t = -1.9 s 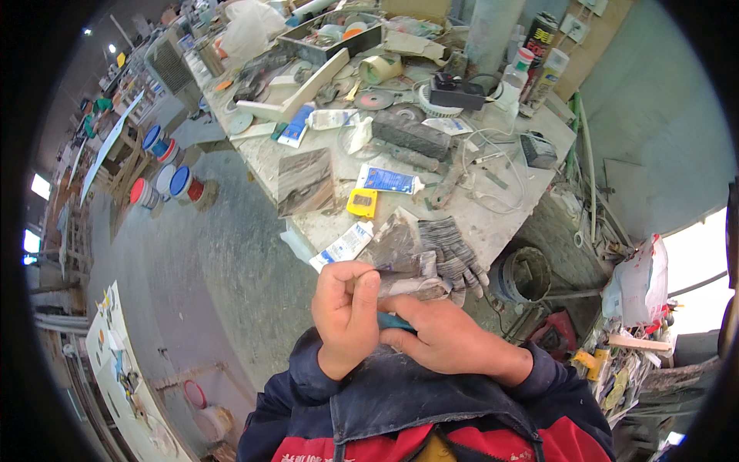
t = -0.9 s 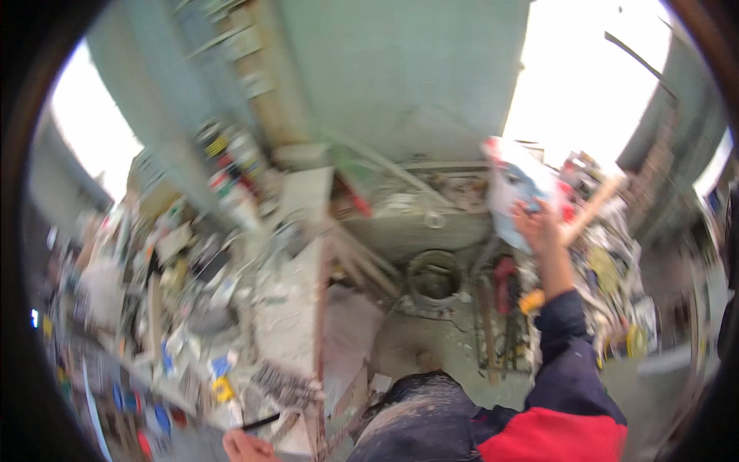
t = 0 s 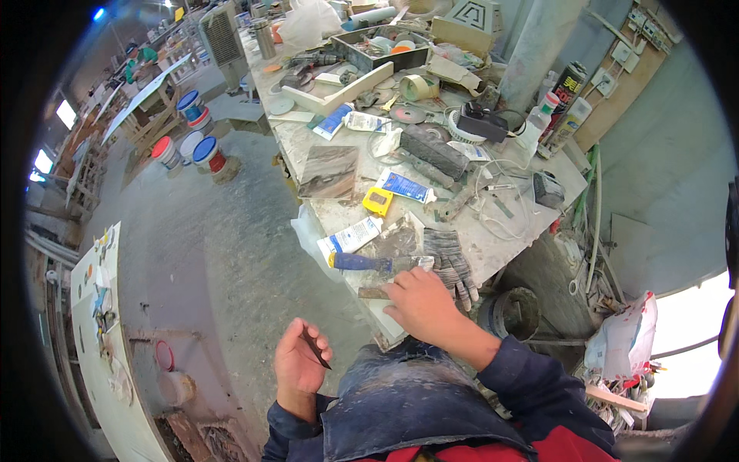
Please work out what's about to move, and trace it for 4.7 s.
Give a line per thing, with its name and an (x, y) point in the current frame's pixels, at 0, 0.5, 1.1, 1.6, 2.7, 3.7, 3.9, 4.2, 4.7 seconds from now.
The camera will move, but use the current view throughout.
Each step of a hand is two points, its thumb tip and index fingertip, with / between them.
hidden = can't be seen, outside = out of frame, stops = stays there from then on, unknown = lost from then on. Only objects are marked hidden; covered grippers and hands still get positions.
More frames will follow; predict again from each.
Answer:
metal utility knife handle: (383, 293) (435, 263) (413, 281) (426, 281) (381, 268) (319, 272) (395, 299) (455, 331) (451, 291)
black snap-off blade: (315, 350) (364, 337) (384, 308) (403, 278) (462, 280) (420, 337) (450, 350) (482, 347) (481, 330)
left hand: (294, 321)/(302, 326) (366, 309)/(380, 308) (401, 278)/(407, 270) (426, 285)/(429, 275) (354, 257)/(368, 242) (297, 258)/(308, 242) (396, 302)/(402, 312) (461, 341)/(454, 335) (457, 286)/(447, 281)
right hand: (392, 307)/(390, 292) (445, 282)/(450, 258) (423, 308)/(427, 288) (445, 301)/(434, 313) (476, 293)/(469, 284) (449, 352)/(450, 349) (474, 364)/(475, 356) (490, 350)/(497, 345) (491, 333)/(481, 318)

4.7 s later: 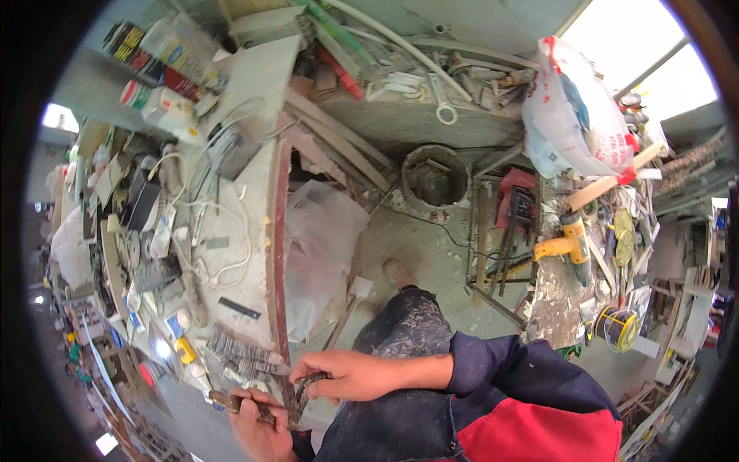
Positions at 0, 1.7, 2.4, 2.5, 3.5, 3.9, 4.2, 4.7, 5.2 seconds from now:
metal utility knife handle: (242, 408) outside outside outside outside outside outside outside outside
black snap-off blade: (301, 400) outside outside outside outside outside outside outside outside
left hand: (241, 399)/(240, 391) outside outside outside outside stops
right hand: (315, 390)/(299, 378) outside outside outside outside outside outside outside outside

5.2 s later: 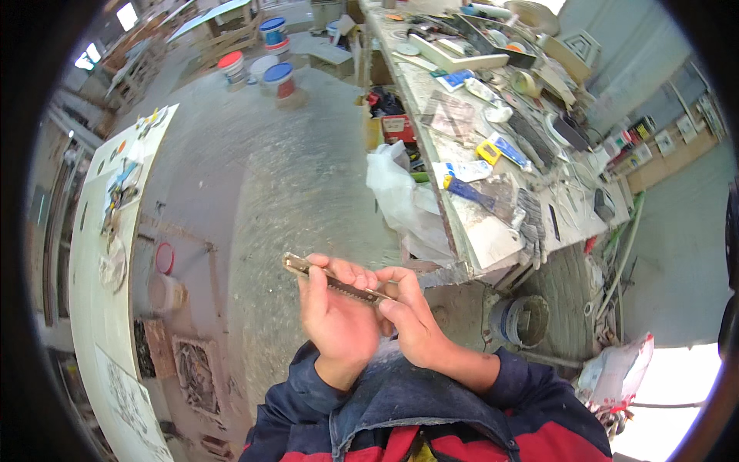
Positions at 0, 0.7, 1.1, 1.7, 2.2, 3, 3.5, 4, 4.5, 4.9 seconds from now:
metal utility knife handle: (334, 282) (494, 288) (509, 292) (526, 297) (538, 300) (215, 298) (170, 328) (168, 213) (200, 94) (219, 57)
black snap-off blade: (350, 290) (495, 238) (512, 253) (531, 269) (544, 281) (192, 269) (152, 311) (156, 205) (193, 92) (214, 52)
left hand: (311, 269)/(322, 262) (489, 261)/(506, 264) (523, 302)/(524, 298) (545, 309)/(543, 305) (537, 307)/(536, 299) (209, 288)/(216, 279) (164, 318)/(168, 310) (163, 208)/(169, 203) (199, 91)/(206, 88) (217, 52)/(226, 51)
right hand: (384, 303)/(377, 275) (531, 348)/(528, 337) (657, 395)/(659, 384) (653, 368)/(654, 359) (661, 374)/(662, 366) (429, 359)/(430, 359) (385, 303)/(390, 300) (362, 268)/(366, 268) (269, 111)/(271, 114) (223, 58)/(219, 60)

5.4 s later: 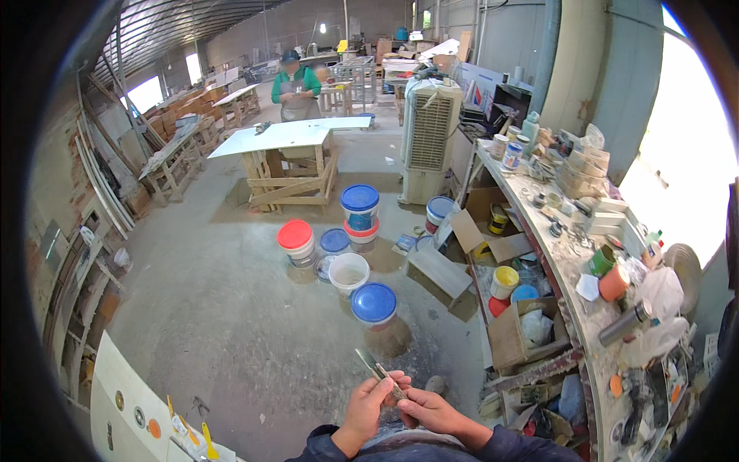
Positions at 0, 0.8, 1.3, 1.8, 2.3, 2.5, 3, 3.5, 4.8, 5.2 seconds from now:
metal utility knife handle: (393, 387) (461, 267) (485, 211) (516, 226) (531, 223) (531, 221) (527, 216) (527, 214) (527, 214) (548, 215)
black snap-off blade: (368, 362) (447, 239) (486, 192) (517, 211) (510, 206) (512, 204) (508, 199) (509, 197) (509, 198) (531, 200)
left hand: (388, 381)/(401, 376) (460, 256)/(467, 259) (425, 156)/(432, 161) (472, 162)/(473, 170) (515, 184)/(514, 194) (519, 190)/(519, 199) (518, 193)/(519, 198) (519, 192)/(520, 198) (519, 193)/(519, 199) (514, 191)/(513, 199)
right hand: (401, 402)/(399, 411) (466, 263)/(455, 267) (484, 210)/(479, 208) (514, 225)/(509, 222) (527, 233)/(534, 210) (528, 234)/(536, 209) (527, 231)/(533, 205) (528, 229)/(535, 203) (534, 231)/(535, 206) (547, 228)/(554, 205)

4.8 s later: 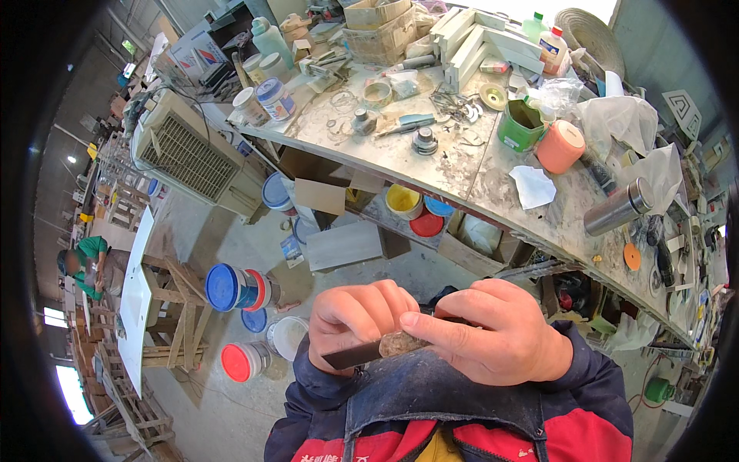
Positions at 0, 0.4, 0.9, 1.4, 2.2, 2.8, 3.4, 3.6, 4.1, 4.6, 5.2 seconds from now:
metal utility knife handle: (411, 341) (449, 288) (413, 341) (414, 342) (405, 348) (409, 338) (400, 340) (398, 342) (402, 340) (402, 339) (411, 335)
black snap-off blade: (352, 356) (386, 287) (353, 352) (354, 355) (346, 368) (353, 346) (340, 349) (338, 352) (341, 349) (341, 348) (350, 349)
left hand: (361, 346)/(371, 338) (356, 384)/(366, 373) (361, 344)/(372, 334) (368, 347)/(377, 338) (357, 370)/(364, 350) (356, 406)/(361, 385) (346, 347)/(351, 340) (349, 352)/(352, 337) (349, 343)/(355, 335) (353, 345)/(356, 335) (364, 347)/(364, 335)
right hand: (445, 337)/(413, 319) (463, 304)/(448, 268) (449, 337)/(413, 318) (448, 340)/(413, 318) (435, 336)/(405, 331) (450, 320)/(423, 298) (435, 341)/(401, 315) (430, 339)/(398, 317) (434, 334)/(404, 315) (438, 337)/(403, 319) (449, 335)/(414, 310)

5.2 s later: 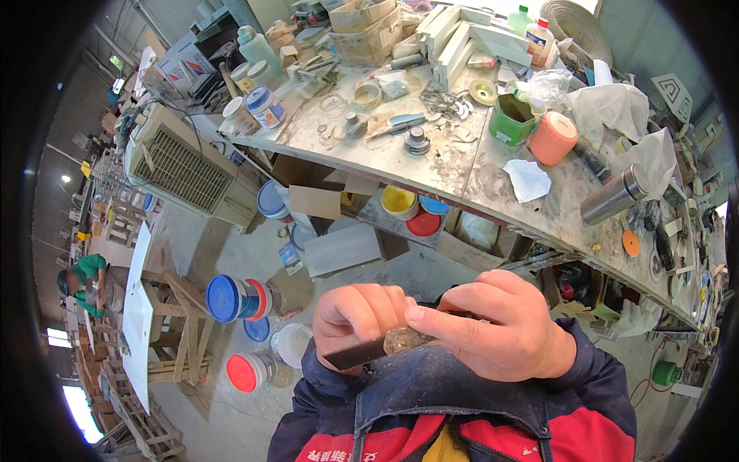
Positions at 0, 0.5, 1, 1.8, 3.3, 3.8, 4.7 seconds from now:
metal utility knife handle: (415, 337) (427, 300) (467, 301) (484, 279) (460, 352) (464, 355) (457, 364)
black snap-off blade: (354, 355) (369, 307) (446, 291) (432, 271) (421, 344) (424, 348) (419, 357)
left hand: (369, 352)/(368, 340) (389, 384)/(388, 370) (385, 331)/(387, 322) (374, 336)/(379, 335) (427, 377)/(435, 354) (432, 382)/(438, 362) (427, 391)/(430, 371)
right hand: (452, 334)/(416, 312) (462, 308)/(437, 276) (430, 322)/(427, 301) (465, 293)/(473, 284) (459, 365)/(450, 366) (464, 368)/(441, 366) (457, 376)/(449, 387)

